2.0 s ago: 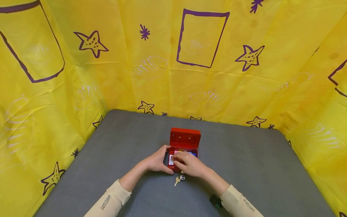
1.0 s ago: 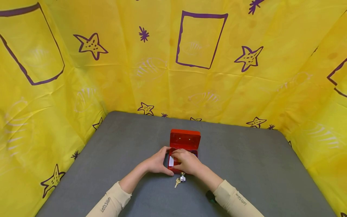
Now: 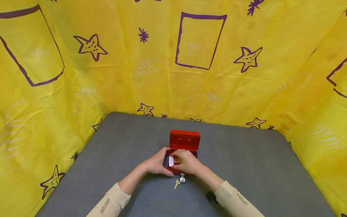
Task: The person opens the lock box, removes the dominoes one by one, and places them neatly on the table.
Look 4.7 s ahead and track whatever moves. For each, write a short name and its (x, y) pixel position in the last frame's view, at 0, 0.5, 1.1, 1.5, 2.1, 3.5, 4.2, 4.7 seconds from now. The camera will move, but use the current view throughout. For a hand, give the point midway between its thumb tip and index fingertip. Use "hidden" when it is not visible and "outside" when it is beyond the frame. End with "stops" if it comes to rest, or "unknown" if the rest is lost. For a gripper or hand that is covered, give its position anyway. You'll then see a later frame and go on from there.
white domino: (171, 161) (173, 160) (176, 159) (177, 158) (182, 158) (202, 159) (204, 162) (203, 164)
right hand: (169, 163) (171, 162) (174, 162) (175, 161) (181, 159) (201, 160) (203, 165) (201, 166)

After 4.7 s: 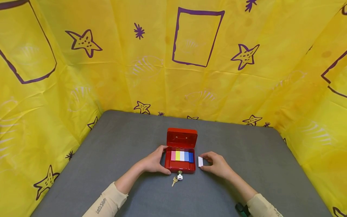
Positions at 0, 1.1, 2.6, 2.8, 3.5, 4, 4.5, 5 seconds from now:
right hand: (198, 164) (198, 164) (201, 160) (201, 159) (200, 156) (195, 154) (189, 152) (183, 153)

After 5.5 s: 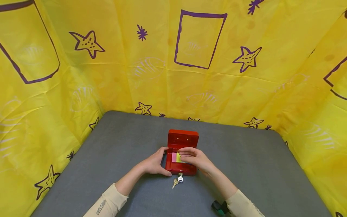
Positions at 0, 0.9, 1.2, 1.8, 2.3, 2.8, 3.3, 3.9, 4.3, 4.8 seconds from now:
right hand: (179, 156) (174, 159) (172, 160) (170, 162) (169, 163) stops

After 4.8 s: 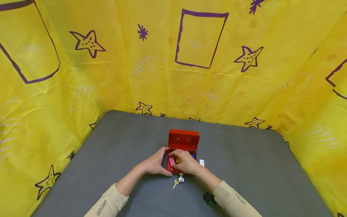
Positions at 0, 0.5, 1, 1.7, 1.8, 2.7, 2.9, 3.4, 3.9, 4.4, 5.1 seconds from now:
pink domino: (172, 161) (173, 160) (176, 160) (179, 159) (180, 159) (184, 158) (185, 159) (190, 159) (196, 159) (205, 160) (209, 163)
right hand: (168, 163) (169, 162) (172, 161) (177, 160) (177, 160) (183, 159) (184, 158) (188, 159) (194, 159) (203, 160) (208, 163)

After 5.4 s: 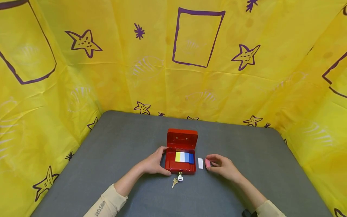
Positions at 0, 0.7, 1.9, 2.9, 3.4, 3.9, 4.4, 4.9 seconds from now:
right hand: (205, 164) (204, 165) (204, 165) (207, 163) (208, 161) (207, 160) (203, 159) (195, 156)

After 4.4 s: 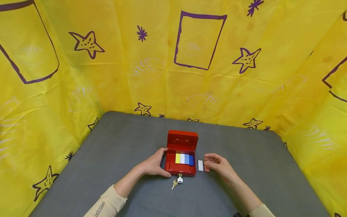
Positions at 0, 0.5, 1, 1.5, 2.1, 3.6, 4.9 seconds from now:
right hand: (203, 161) (195, 157) (187, 157) (180, 158) (177, 160) (170, 165) (168, 163)

